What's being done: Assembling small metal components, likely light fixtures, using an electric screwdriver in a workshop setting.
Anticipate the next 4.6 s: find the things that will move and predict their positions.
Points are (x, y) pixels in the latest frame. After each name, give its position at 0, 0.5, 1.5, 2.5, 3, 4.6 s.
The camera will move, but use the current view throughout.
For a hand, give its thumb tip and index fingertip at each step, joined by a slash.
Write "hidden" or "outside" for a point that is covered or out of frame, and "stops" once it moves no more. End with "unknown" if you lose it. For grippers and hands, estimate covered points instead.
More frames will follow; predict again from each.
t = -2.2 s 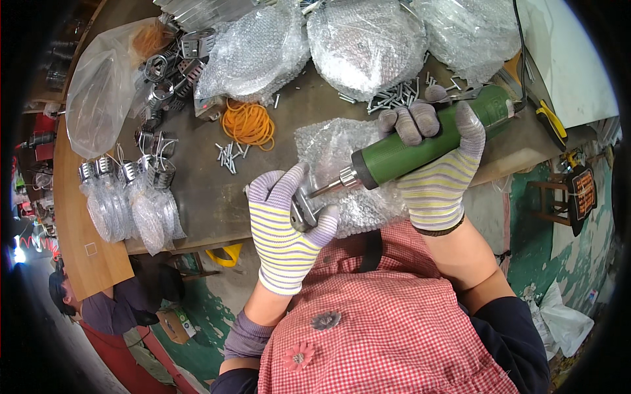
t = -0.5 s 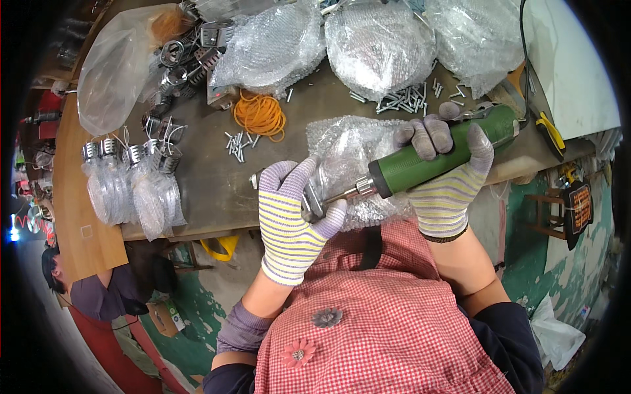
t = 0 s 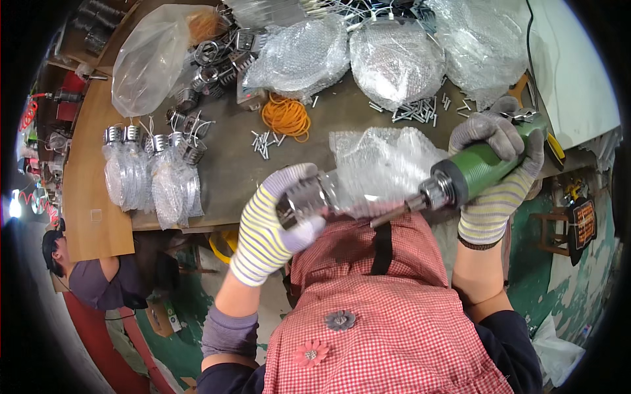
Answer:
green electric screwdriver: (475, 169) (417, 153) (416, 138) (401, 142) (404, 141) (393, 143)
bubble-wrapped light fixture with vented metal base: (367, 177) (345, 217) (334, 177) (331, 181) stops
left hand: (316, 211)/(311, 174) (286, 189)/(287, 201) (249, 164)/(250, 154) (279, 191)/(284, 184) (296, 216)/(293, 184) (315, 217)/(295, 175)
right hand: (546, 134)/(520, 152) (456, 119)/(427, 106) (452, 108)/(421, 95) (425, 115)/(395, 102) (432, 116)/(400, 102) (411, 123)/(405, 107)

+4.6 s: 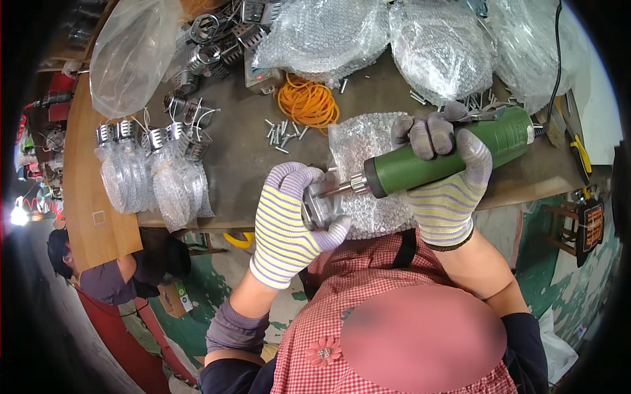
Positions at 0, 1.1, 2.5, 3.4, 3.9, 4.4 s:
green electric screwdriver: (442, 155) (455, 168) (449, 166) (442, 164) (439, 148) (432, 148)
left hand: (342, 222)/(319, 178) (314, 218)/(320, 203) (312, 234)/(298, 188) (295, 230)/(301, 185) (279, 204)/(289, 172) (297, 208)/(303, 172)
right hand: (467, 134)/(457, 111) (483, 149)/(446, 156) (475, 143)/(462, 121) (465, 142)/(456, 117) (463, 114)/(447, 94) (461, 121)/(449, 100)

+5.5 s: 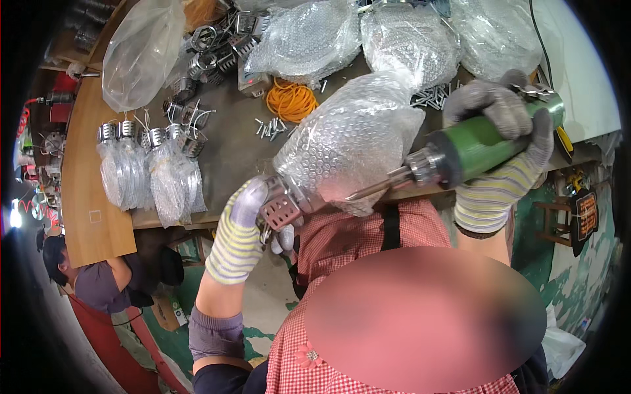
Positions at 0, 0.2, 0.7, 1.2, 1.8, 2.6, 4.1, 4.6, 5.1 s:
green electric screwdriver: (478, 146) (436, 135) (406, 118) (402, 120) (418, 135) (418, 139) (543, 107) stops
bubble-wrapped light fixture with vented metal base: (340, 150) (330, 152) (337, 156) (337, 154) (341, 154) (340, 153) (324, 116) (278, 147) (243, 214)
left hand: (255, 181)/(287, 195) (264, 182)/(272, 191) (280, 174)/(293, 152) (282, 170)/(298, 151) (275, 177)/(287, 156) (278, 175)/(289, 162) (311, 196)/(250, 149) (301, 216)/(212, 182) (244, 261)/(274, 224)
right hand: (545, 116)/(519, 97) (469, 101)/(448, 85) (421, 88)/(404, 73) (419, 96)/(407, 84) (439, 107)/(428, 121) (428, 123)/(419, 115) (344, 179)/(352, 164) (290, 208)/(282, 150) (253, 253)/(260, 216)

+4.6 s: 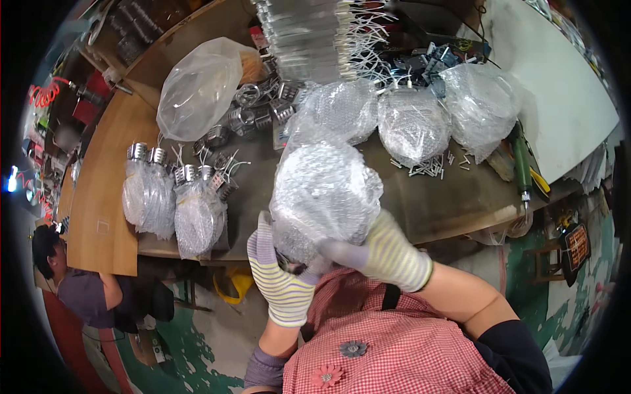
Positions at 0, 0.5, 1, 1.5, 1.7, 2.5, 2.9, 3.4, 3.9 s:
bubble-wrapped light fixture with vented metal base: (320, 197) (278, 248) (270, 257) (275, 230) (291, 232) (325, 226) (321, 268) (239, 250) (189, 229)
orange rubber band: hidden hidden hidden hidden (334, 235) (340, 260) (343, 274) (230, 237) (175, 214)
left hand: (327, 255)/(259, 216) (273, 288)/(297, 265) (276, 293)/(270, 270) (278, 271)/(293, 233) (280, 269)/(311, 234) (305, 258)/(301, 243) (247, 245)/(296, 233) (203, 242)/(213, 234) (160, 231)/(164, 225)
right hand: (330, 241)/(324, 199) (292, 276)/(293, 252) (317, 158)/(318, 150) (331, 201)/(333, 186) (341, 229)/(341, 218) (443, 186)/(382, 171) (358, 241)/(344, 198) (318, 302)/(300, 265) (257, 225)/(245, 199)

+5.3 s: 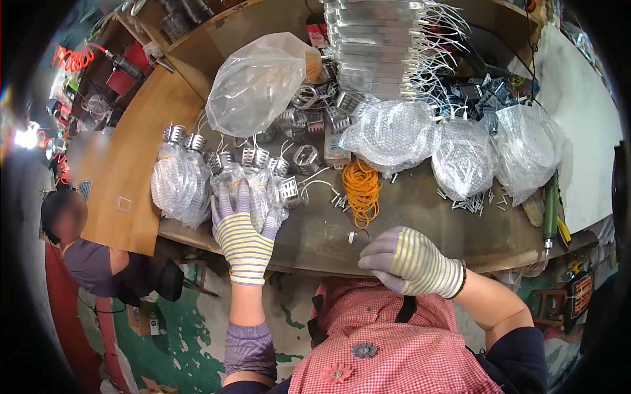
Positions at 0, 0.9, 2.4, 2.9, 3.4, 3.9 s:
bubble-wrapped light fixture with white wires: (389, 134) (375, 141) (429, 261) (440, 250) (445, 247) (445, 246)
vented chrome lamp base: (307, 159) (307, 159) (307, 159) (307, 159) (308, 158) (319, 189)
left hand: (272, 216)/(245, 183) (419, 136)/(410, 107) (431, 288)/(434, 258) (429, 268)/(446, 282) (314, 163)/(305, 146) (317, 202)/(327, 169)
right hand: (377, 272)/(368, 263) (402, 258)/(397, 249) (471, 219)/(460, 218) (477, 214)/(477, 201) (376, 278)/(372, 249) (381, 278)/(374, 263)

